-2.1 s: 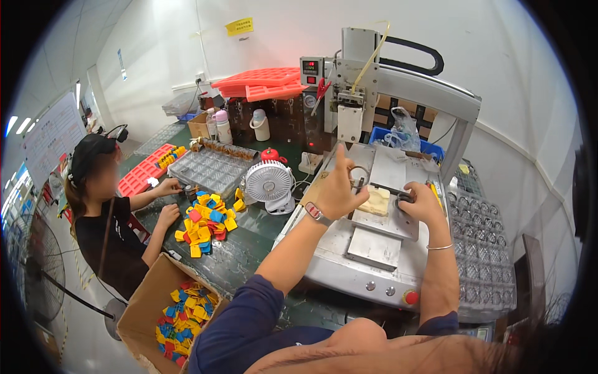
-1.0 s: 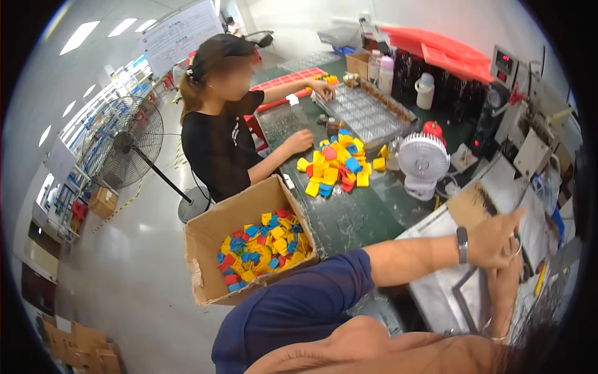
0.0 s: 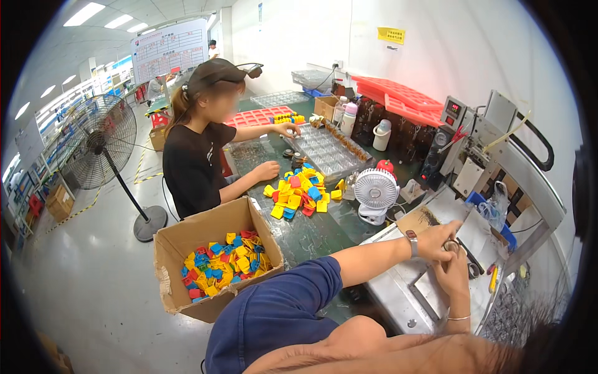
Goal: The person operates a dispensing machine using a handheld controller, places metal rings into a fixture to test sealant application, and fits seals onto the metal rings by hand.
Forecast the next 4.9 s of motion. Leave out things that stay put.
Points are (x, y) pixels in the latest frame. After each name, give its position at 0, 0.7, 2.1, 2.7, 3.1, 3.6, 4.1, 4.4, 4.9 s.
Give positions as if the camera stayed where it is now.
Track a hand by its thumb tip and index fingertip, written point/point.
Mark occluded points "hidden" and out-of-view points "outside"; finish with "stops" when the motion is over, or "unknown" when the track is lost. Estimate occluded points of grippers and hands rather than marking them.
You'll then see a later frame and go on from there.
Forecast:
dark metal ring: (451, 248) hidden (309, 226) (309, 226) (309, 226) (309, 226) (309, 226) hidden hidden
left hand: (447, 257)/(456, 222) (308, 233)/(300, 207) (318, 257)/(315, 251) (316, 256)/(313, 249) (315, 255)/(312, 248) (313, 255)/(309, 249) stops
right hand: (435, 264)/(447, 247) (434, 258)/(450, 243) (437, 264)/(454, 245) (435, 265)/(452, 245) (435, 264)/(451, 246) (434, 263)/(453, 244) (436, 259)/(458, 242) (432, 263)/(451, 244) (410, 311)/(437, 254)

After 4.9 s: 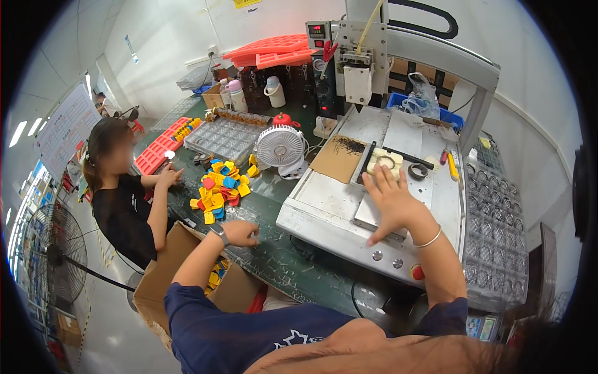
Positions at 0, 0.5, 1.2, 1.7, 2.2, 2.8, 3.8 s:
stained cardboard piece: (339, 158) (339, 158) (350, 161) (350, 138) (352, 135) (347, 130) (345, 135)
left hand: (257, 242)/(255, 235) (396, 184)/(398, 166) (356, 156)/(339, 132) (363, 151)/(345, 132) (364, 141)/(347, 129) (360, 134)/(350, 129) (360, 146)/(342, 131)
right hand: (374, 243)/(369, 175) (380, 258)/(362, 195) (384, 259)/(365, 199) unknown

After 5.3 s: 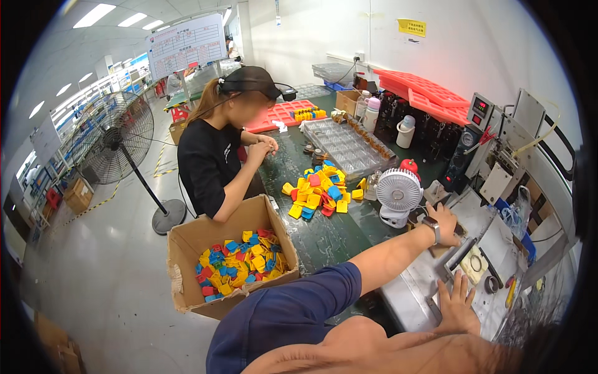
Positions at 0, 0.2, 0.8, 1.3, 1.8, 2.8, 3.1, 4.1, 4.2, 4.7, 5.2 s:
stained cardboard piece: (447, 241) (449, 223) stops
left hand: (457, 238)/(449, 217) (506, 226)/(507, 222) (371, 286)/(397, 282) (370, 295)/(395, 274) (351, 280)/(378, 282) (379, 278)/(390, 271) (386, 284)/(398, 274) (382, 290)/(394, 278) (383, 290)/(395, 278) (379, 287)/(395, 274) (385, 285)/(399, 273)
right hand: (420, 341)/(446, 284) (419, 338)/(444, 284) (415, 338)/(438, 284) (416, 337)/(441, 287) (417, 337)/(441, 286) (388, 311)/(398, 255) unknown

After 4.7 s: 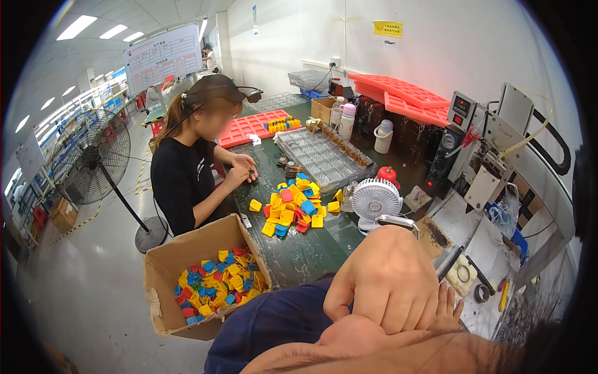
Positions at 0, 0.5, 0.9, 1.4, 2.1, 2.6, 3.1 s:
left hand: (338, 331)/(359, 313) (342, 331)/(363, 313) (341, 333)/(364, 314) (343, 336)/(371, 311) (340, 339)/(369, 317) (365, 365)/(381, 348) (429, 259)/(427, 213)

